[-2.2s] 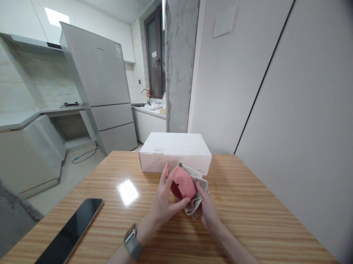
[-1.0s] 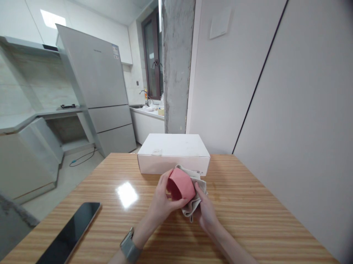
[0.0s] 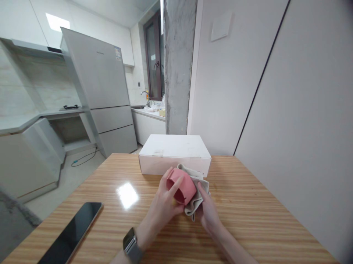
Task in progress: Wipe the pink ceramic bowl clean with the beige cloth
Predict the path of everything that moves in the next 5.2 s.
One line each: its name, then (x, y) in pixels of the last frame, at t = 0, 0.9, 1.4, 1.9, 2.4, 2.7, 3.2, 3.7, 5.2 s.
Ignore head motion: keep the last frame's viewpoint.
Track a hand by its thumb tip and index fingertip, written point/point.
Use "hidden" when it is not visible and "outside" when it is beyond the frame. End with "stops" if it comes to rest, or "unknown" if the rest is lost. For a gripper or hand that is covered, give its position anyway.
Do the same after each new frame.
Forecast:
pink ceramic bowl: (183, 187) (187, 190) (178, 188) (186, 193) (182, 190) (181, 185) (182, 184) (176, 181) (235, 194)
beige cloth: (197, 192) (200, 188) (195, 190) (200, 190) (196, 191) (198, 193) (194, 208) (204, 187) hidden
left hand: (182, 202)/(184, 177) (184, 194)/(176, 175) (170, 179)/(180, 182) (183, 192)/(178, 178) (177, 182)/(177, 181) (186, 194)/(169, 170) (186, 200)/(171, 167) (178, 189)/(163, 168) (252, 214)/(225, 177)
right hand: (196, 181)/(190, 179) (198, 180)/(187, 180) (199, 183)/(189, 182) (198, 179)/(186, 179) (195, 183)/(185, 184) (198, 180)/(188, 179) (194, 181)/(185, 179) (212, 180)/(203, 179) unknown

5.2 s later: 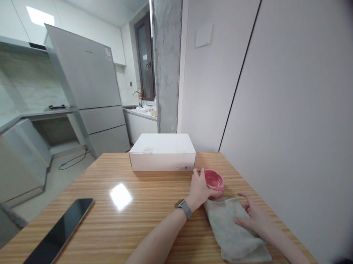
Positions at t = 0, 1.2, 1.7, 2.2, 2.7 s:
left hand: (225, 197)/(207, 169) (157, 224)/(158, 231) stops

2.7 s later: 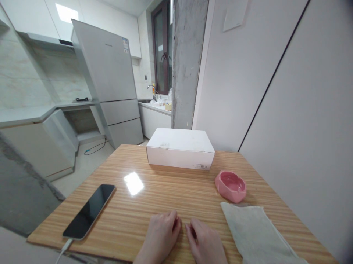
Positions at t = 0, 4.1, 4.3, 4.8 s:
beige cloth: (256, 234) (132, 214) (122, 221) (122, 221)
left hand: (174, 218)/(176, 226) (129, 217)/(129, 204) (169, 215)/(171, 221) (177, 221)/(179, 228)

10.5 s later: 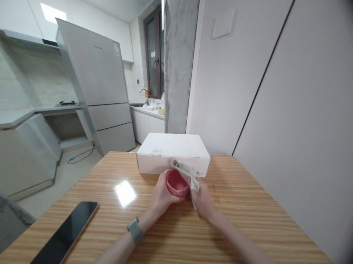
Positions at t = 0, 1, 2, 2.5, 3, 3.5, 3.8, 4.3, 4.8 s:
pink ceramic bowl: (177, 183) (176, 205) (181, 204) (173, 208) (185, 195) (173, 210) (181, 203) (174, 211) (186, 194)
beige cloth: (189, 178) (186, 195) (190, 196) (184, 206) (196, 192) (185, 207) (192, 198) (185, 207) (198, 192)
left hand: (183, 196)/(173, 170) (175, 181)/(181, 184) (177, 185)/(186, 191) (175, 179)/(187, 191) (181, 190)/(188, 186) (180, 182)/(188, 193) (179, 188)/(184, 202) (177, 183)/(189, 193) (184, 191)/(190, 183)
right hand: (191, 183)/(187, 176) (187, 213)/(177, 198) (192, 211)/(180, 202) (183, 225)/(175, 216) (195, 207)/(186, 201) (184, 226)/(175, 213) (192, 214)/(184, 208) (185, 225)/(176, 214) (196, 209)/(188, 201)

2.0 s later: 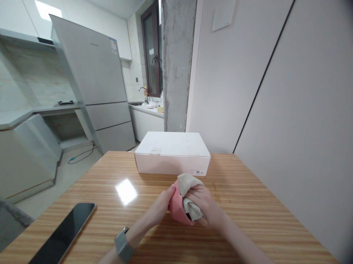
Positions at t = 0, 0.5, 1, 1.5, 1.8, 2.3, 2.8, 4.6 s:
pink ceramic bowl: (179, 205) (171, 209) (183, 196) (171, 212) (180, 203) (172, 212) (185, 195) hidden
beige cloth: (190, 196) (184, 206) (196, 192) (185, 208) (191, 198) (184, 207) (198, 192) (194, 203)
left hand: (176, 184)/(185, 191) (174, 179)/(186, 190) (180, 190)/(188, 186) (178, 182)/(187, 193) (178, 188)/(184, 202) (176, 183)/(188, 193) (183, 191)/(189, 182) unknown
right hand: (191, 213)/(179, 203) (182, 227)/(174, 217) (194, 208)/(185, 202) (183, 228)/(173, 215) (191, 216)/(183, 209) (183, 227)/(174, 216) (195, 210)/(187, 202) (192, 220)/(184, 212)

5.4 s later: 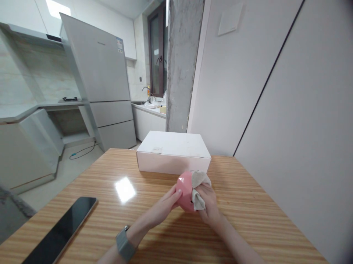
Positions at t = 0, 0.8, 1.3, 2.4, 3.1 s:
pink ceramic bowl: (186, 192) (183, 194) hidden (182, 200) (182, 203)
beige cloth: (199, 188) (195, 194) (186, 207) (195, 187) (193, 187)
right hand: (195, 202)/(189, 199) (190, 210)/(183, 202) (184, 225)/(176, 219) (195, 180)/(189, 183) (194, 182)/(188, 182)

